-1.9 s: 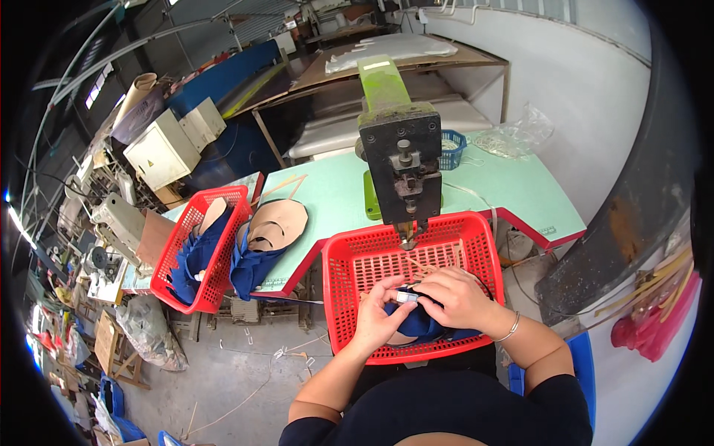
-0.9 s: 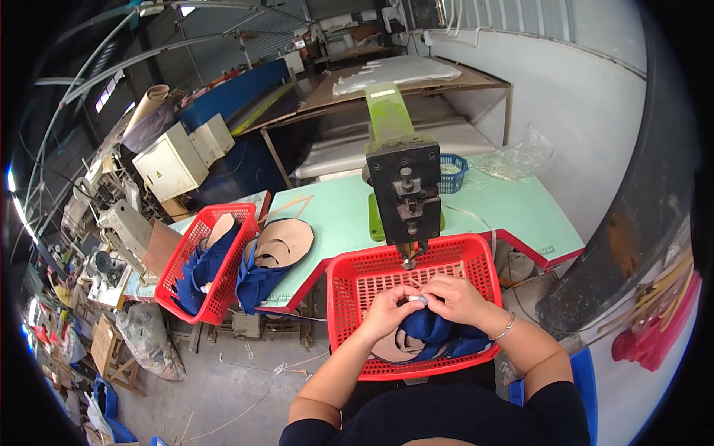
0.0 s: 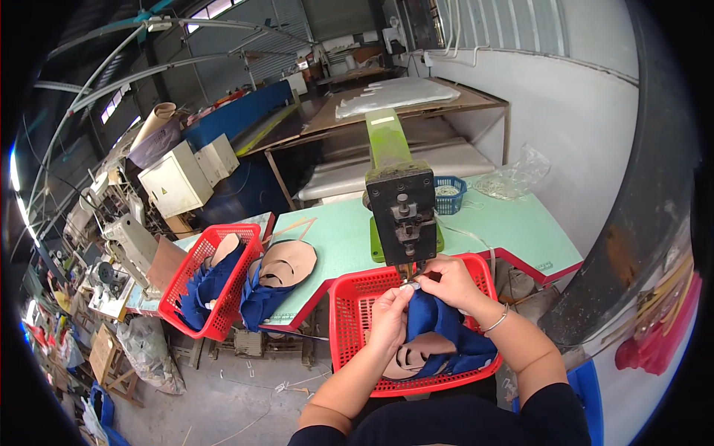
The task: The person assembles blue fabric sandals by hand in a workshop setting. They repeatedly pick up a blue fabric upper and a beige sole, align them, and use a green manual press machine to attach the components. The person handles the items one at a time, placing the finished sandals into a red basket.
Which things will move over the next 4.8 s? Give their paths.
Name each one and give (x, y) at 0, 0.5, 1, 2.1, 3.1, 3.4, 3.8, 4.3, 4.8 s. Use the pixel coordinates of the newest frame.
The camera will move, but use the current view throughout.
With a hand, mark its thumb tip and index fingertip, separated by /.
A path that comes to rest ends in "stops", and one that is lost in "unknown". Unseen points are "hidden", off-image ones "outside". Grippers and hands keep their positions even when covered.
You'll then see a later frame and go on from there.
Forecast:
blue fabric sandal upper with beige lining: (431, 317) (430, 316) (429, 317) (417, 344) (423, 314) (426, 312) (420, 311) (419, 310) (410, 312)
left hand: (407, 288)/(409, 294) (401, 287)/(405, 293) (402, 292)/(403, 297) (410, 339)/(414, 336) (404, 295)/(397, 296) (404, 296)/(397, 295) (395, 298)/(388, 296) (396, 290)/(393, 292) (380, 295)/(378, 296)
right hand: (421, 280)/(421, 276) (418, 280)/(413, 273) (417, 280)/(410, 275) (423, 322)/(421, 329) (431, 291)/(434, 293) (431, 285)/(434, 285) (421, 286)/(428, 282) (435, 288)/(438, 286) (418, 293)/(423, 286)

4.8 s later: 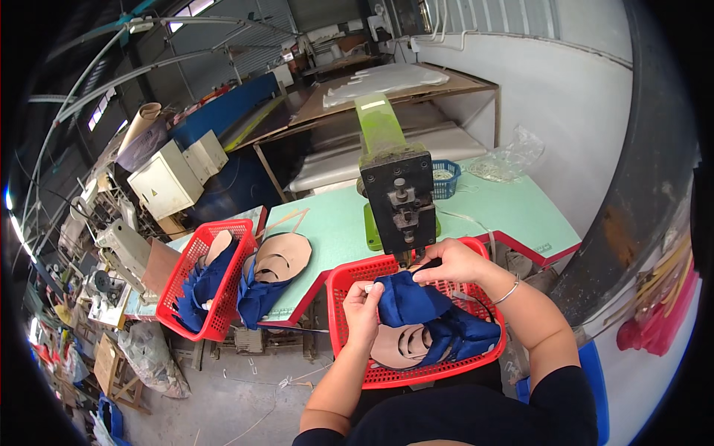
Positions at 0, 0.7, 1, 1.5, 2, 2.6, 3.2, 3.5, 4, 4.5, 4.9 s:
blue fabric sandal upper with beige lining: (411, 301) (391, 314) (407, 323) (405, 307) (424, 293) (415, 323) (432, 305) (429, 304) (440, 287) (435, 289) (426, 289)
left hand: (379, 284)/(377, 286) (391, 351)/(394, 350) (398, 336)/(396, 329) (405, 322)/(407, 319) (393, 319)/(390, 312) (406, 311)/(405, 302) (413, 280)/(395, 278) (411, 276)/(390, 275) (406, 279)/(389, 282) (401, 283)/(395, 263) (391, 281)/(385, 263)
right hand: (418, 281)/(422, 273) (431, 330)/(436, 330) (427, 325)/(428, 326) (409, 346)/(407, 338) (418, 320)/(415, 312) (436, 319)/(433, 314) (452, 295)/(445, 296) (449, 296)/(441, 297) (449, 257)/(450, 263) (444, 265)/(443, 267) (436, 270)/(435, 270)

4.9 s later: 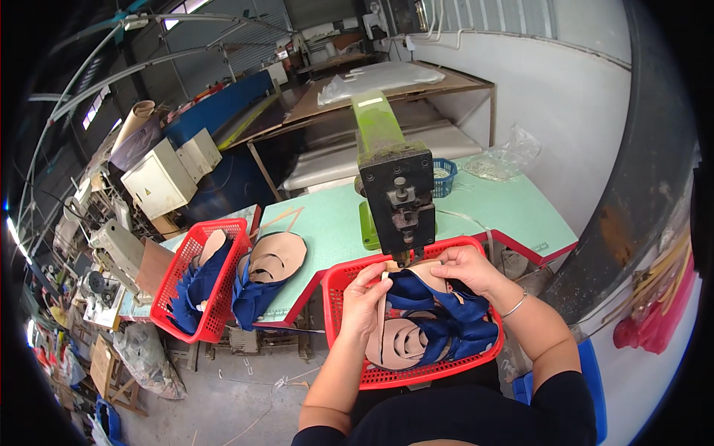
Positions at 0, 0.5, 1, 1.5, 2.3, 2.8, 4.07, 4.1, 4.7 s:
blue fabric sandal upper with beige lining: (424, 289) (406, 298) (392, 313) (391, 343) (266, 259) (270, 269) stops
blue fabric sandal upper with beige lining: hidden hidden hidden (454, 323) (432, 334) (441, 335) (397, 330) (399, 330) (414, 330)
left hand: (389, 281)/(382, 263) (366, 296)/(359, 282) (360, 336)/(357, 330) (372, 334)/(371, 313) (250, 258)/(239, 252) (431, 332)/(428, 335) (383, 331)/(373, 325) (382, 329)/(370, 317) (398, 319)/(390, 305)
right hand: (433, 270)/(433, 269) (405, 279)/(415, 275) (412, 331)/(416, 335) (388, 328)/(383, 330) (449, 326)/(446, 327) (433, 325)/(431, 321) (406, 329)/(402, 329) (406, 333)/(403, 331) (418, 300)/(418, 299)

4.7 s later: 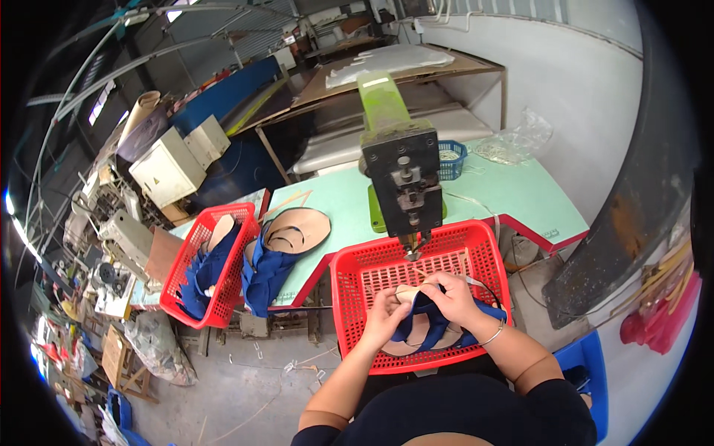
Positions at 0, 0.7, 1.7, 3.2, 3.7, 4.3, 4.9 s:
blue fabric sandal upper with beige lining: (422, 316) (435, 300) (430, 275) (378, 258) (388, 280) (401, 283) (411, 290)
left hand: (406, 304)/(398, 289) (426, 290)/(425, 278) (412, 267)/(410, 277) (383, 225)/(381, 230) (367, 258)/(366, 267) (373, 265)/(374, 273) (375, 273)/(377, 275)
right hand: (426, 284)/(426, 284) (450, 260)/(447, 263) (448, 236)/(449, 241) (420, 257)/(418, 259) (423, 267)/(419, 269) (428, 265)/(427, 266) (422, 261)/(420, 261)

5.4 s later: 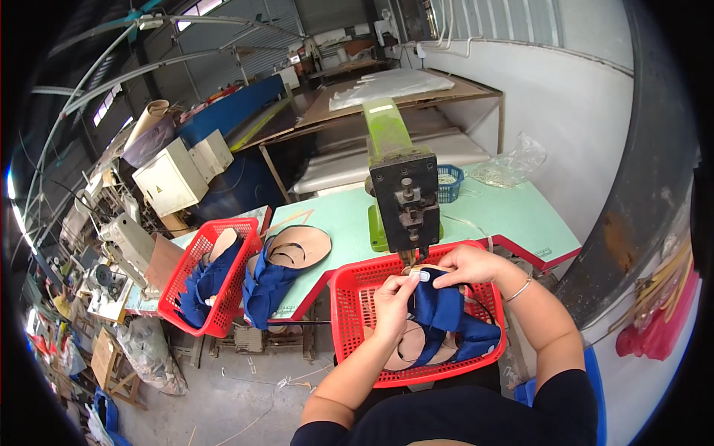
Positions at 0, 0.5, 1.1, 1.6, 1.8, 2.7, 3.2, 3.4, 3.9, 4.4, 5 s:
blue fabric sandal upper with beige lining: (436, 299) (444, 287) (415, 294) (431, 294) (431, 295) (425, 301) (433, 298) (427, 304) (417, 311) (432, 301) (437, 296)
left hand: (416, 278)/(418, 281) (416, 277)/(418, 282) (405, 276)/(402, 278) (410, 278)/(409, 279) (405, 278)/(405, 280) (396, 296)/(396, 291) (417, 299)/(423, 300) (418, 310)/(420, 311) (405, 302)/(409, 299) (421, 284)/(415, 288) (416, 277)/(411, 284)
right hand: (436, 283)/(440, 281) (438, 271)/(437, 264) (426, 283)/(429, 278) (423, 277)/(430, 271) (442, 279)/(446, 275) (419, 291)/(423, 278) (429, 322)/(426, 307) (432, 323)/(429, 310) (438, 317)/(436, 305) (451, 303)/(448, 300) (457, 285)/(452, 281)

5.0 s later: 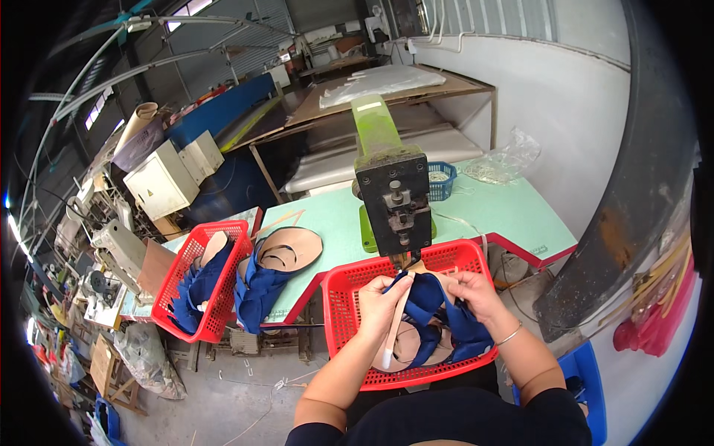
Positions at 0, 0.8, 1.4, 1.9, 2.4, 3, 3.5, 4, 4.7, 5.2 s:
blue fabric sandal upper with beige lining: (430, 298) (433, 284) (414, 292) (377, 308) (370, 324) (396, 330) (420, 302) (427, 290) (380, 312) (384, 323)
left hand: (407, 279)/(402, 286) (397, 284)/(390, 267) (374, 296)/(366, 281) (361, 334)/(362, 333) (355, 341)/(356, 340) (388, 342)/(387, 328) (406, 294)/(395, 296) (401, 277)/(393, 290) (378, 343)/(367, 339) (381, 345)/(370, 339)
right hand: (450, 286)/(444, 282) (438, 267)/(437, 263) (413, 277)/(418, 261) (406, 321)/(412, 307) (395, 343)/(385, 314) (407, 342)/(407, 322) (426, 289)/(425, 292) (424, 272)/(426, 282) (407, 318)/(399, 314) (401, 331)/(397, 321)

